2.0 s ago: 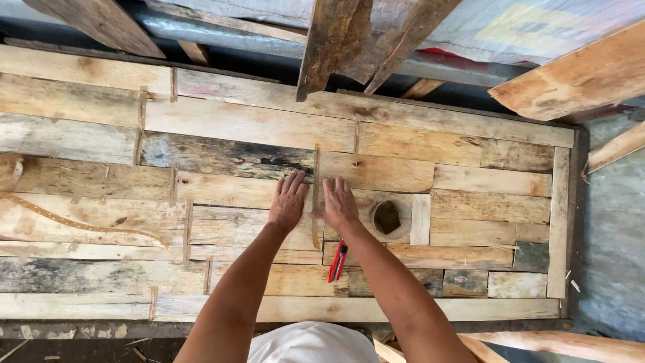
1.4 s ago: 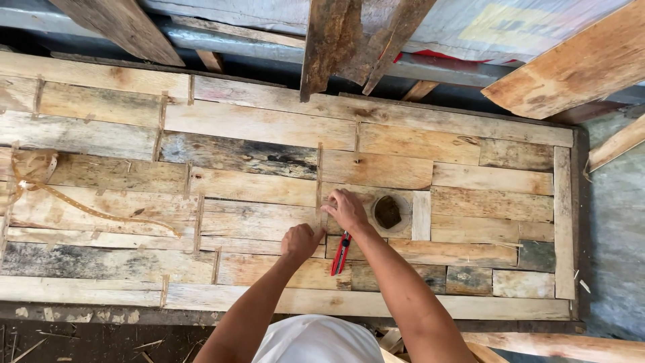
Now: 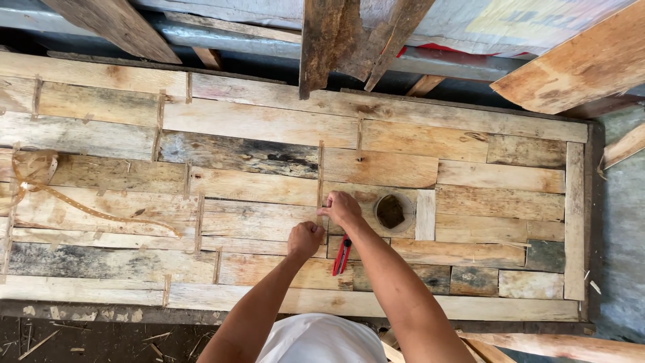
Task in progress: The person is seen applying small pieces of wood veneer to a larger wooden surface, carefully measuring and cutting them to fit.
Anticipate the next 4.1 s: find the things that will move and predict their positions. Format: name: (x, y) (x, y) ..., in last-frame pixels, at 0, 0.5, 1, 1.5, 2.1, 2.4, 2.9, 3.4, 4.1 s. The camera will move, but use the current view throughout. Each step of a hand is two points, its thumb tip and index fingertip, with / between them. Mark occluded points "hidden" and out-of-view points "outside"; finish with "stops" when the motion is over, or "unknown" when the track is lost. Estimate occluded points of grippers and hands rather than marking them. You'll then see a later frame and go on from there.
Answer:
short piece of brown veneer tape: hidden hidden (325, 218) (318, 216) (305, 197) (301, 193) (297, 190) stops
left hand: (321, 227)/(316, 237) (339, 235)/(332, 236) (323, 227)/(323, 228) (319, 225)/(316, 220) (308, 212)/(308, 194) (309, 209)/(304, 191) (314, 206)/(301, 187) stops
right hand: (316, 214)/(331, 208) (314, 212)/(330, 205) (338, 204)/(346, 202) (376, 221)/(390, 212) (322, 219)/(332, 200) (316, 219)/(323, 198) (322, 198)/(327, 186) (329, 195)/(333, 181) (330, 216)/(327, 190)

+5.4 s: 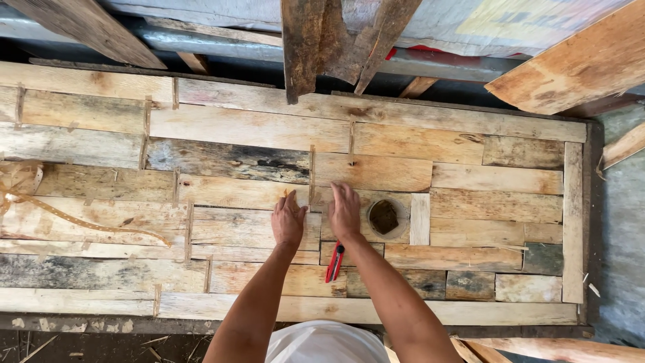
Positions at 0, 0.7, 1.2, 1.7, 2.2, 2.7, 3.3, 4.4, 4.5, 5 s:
left hand: (306, 208)/(293, 191) (303, 210)/(292, 192) (302, 209)/(292, 192) (302, 209)/(292, 192) (286, 204)/(285, 193) (288, 204)/(288, 193) (288, 207)/(285, 187) stops
right hand: (333, 202)/(333, 181) (309, 202)/(328, 188) (309, 222)/(325, 196) (307, 223)/(325, 194) (309, 186)/(315, 171) (305, 184)/(315, 167) (329, 171)/(338, 156) (307, 156)/(314, 137) (317, 165)/(322, 151) (308, 218)/(324, 211)

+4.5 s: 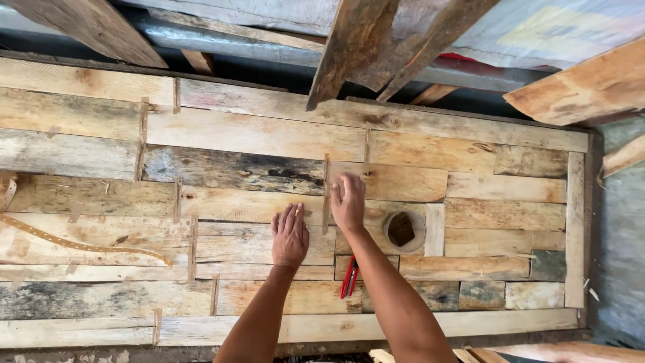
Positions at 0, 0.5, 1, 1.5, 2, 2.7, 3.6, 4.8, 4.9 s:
red utility knife: (350, 277) (350, 277) (350, 277) (358, 276) (367, 289) (368, 301) (391, 295) (462, 323) (462, 323)
short piece of brown veneer tape: hidden hidden (285, 241) hidden hidden hidden (301, 257) (385, 279) (387, 279)
left hand: (304, 226)/(300, 204) (305, 227)/(298, 204) (294, 251)/(297, 240) (308, 269)/(302, 248) (320, 270)/(301, 244) (320, 269)/(301, 244) (313, 267)/(309, 253) (386, 285)/(378, 280) (390, 287)/(382, 279)
right hand: (336, 182)/(341, 167) (322, 234)/(339, 228) (340, 236)/(348, 237) (343, 277)/(363, 265) (362, 294)/(365, 276) (364, 300)/(363, 281) (375, 286)/(382, 267) (402, 282)/(399, 275) (397, 283)/(392, 277)

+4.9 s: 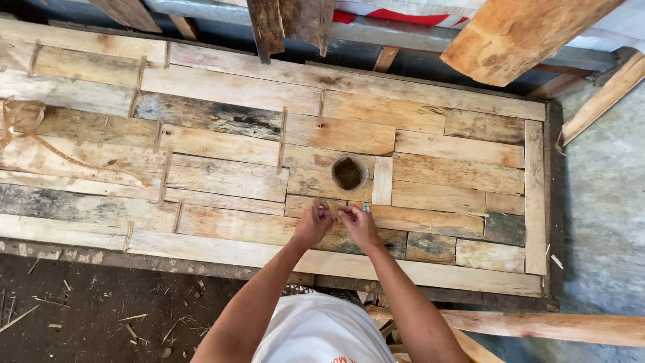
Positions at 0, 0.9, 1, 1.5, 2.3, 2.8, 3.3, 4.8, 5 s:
short piece of brown veneer tape: (332, 210) (348, 197) (350, 193) (355, 176) (354, 173) (356, 171) (355, 170) stops
left hand: (333, 216)/(327, 210) (342, 202)/(339, 207) (343, 198)/(338, 203) (344, 182)/(336, 182) (336, 180)/(331, 181) (338, 182)/(332, 182) (342, 182)/(334, 179) (346, 187)/(337, 186) (348, 187)/(338, 181)
right hand: (340, 213)/(338, 211) (354, 196)/(357, 196) (357, 192)/(358, 192) (359, 176)/(366, 167) (347, 175)/(363, 171) (347, 174)/(364, 171) (348, 172)/(361, 172) (345, 173)/(367, 171) (347, 171)/(366, 170)

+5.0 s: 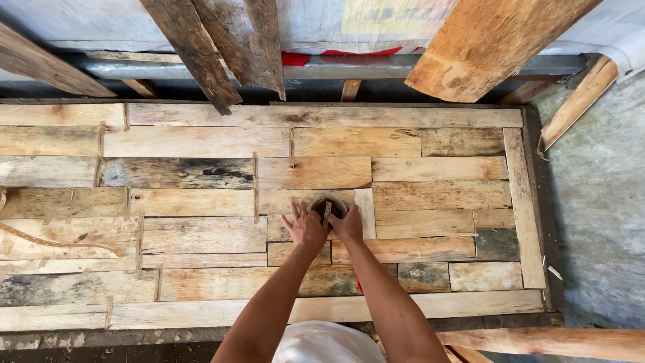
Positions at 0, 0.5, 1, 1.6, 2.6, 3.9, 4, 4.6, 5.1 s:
short piece of brown veneer tape: (328, 210) (329, 209) (331, 209) (330, 210) (316, 220) (266, 233) stops
left hand: (327, 230)/(317, 224) (317, 228)/(312, 226) (324, 228)/(318, 230) (327, 228)/(321, 236) (309, 235)/(305, 236) (265, 245)/(264, 250) stops
right hand: (325, 213)/(345, 207) (325, 214)/(344, 207) (326, 213)/(345, 206) (327, 215)/(347, 207) (334, 206)/(348, 203) (266, 221)/(270, 220) stops

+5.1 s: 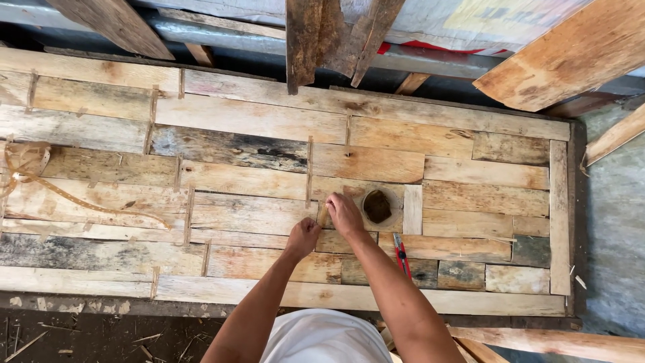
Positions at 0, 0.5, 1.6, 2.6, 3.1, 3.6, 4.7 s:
left hand: (318, 227)/(315, 231) (317, 226)/(315, 229) (317, 221)/(316, 228) (316, 226)/(313, 236) (311, 220)/(310, 203) (304, 225)/(309, 201) (311, 227)/(315, 203)

